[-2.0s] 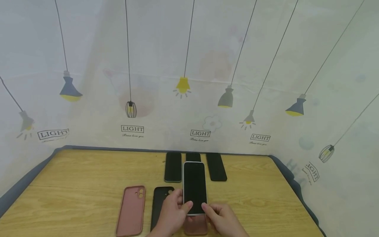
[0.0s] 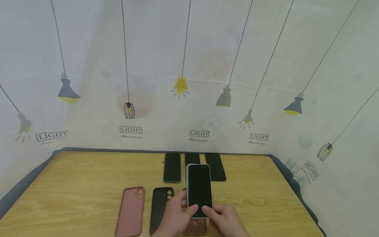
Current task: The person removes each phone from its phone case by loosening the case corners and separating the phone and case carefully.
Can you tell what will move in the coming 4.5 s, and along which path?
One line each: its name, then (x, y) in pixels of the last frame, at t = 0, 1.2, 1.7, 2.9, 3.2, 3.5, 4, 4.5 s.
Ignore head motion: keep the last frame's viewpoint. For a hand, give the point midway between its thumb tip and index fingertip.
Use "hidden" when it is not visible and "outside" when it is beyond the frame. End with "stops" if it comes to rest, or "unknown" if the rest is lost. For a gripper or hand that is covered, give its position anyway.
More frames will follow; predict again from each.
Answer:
black-screen smartphone: (200, 190) (219, 187) (230, 182) (239, 176) (239, 177) (239, 176) (238, 171) (236, 167)
light blue phone case: (198, 191) (200, 193) (205, 197) (215, 205) (215, 206) stops
left hand: (198, 195) (199, 197) (203, 204) (210, 211) (210, 213) stops
right hand: (206, 210) (227, 201) (237, 195) (244, 185) (244, 184) (244, 184) (244, 182) (242, 179)

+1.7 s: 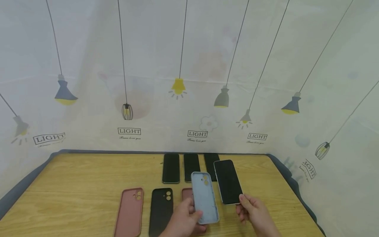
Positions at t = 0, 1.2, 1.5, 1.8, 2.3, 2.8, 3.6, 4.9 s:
black-screen smartphone: (229, 182) (238, 175) (238, 176) (238, 175) (237, 171) (235, 167) stops
light blue phone case: (204, 197) (214, 205) (214, 206) (215, 207) (216, 208) (216, 208) (217, 209) (222, 212)
left hand: (202, 204) (209, 211) (209, 214) (209, 214) (210, 215) (211, 214) (212, 214) (222, 216)
right hand: (236, 195) (243, 185) (243, 184) (243, 184) (243, 181) (241, 179) (240, 176) (234, 180)

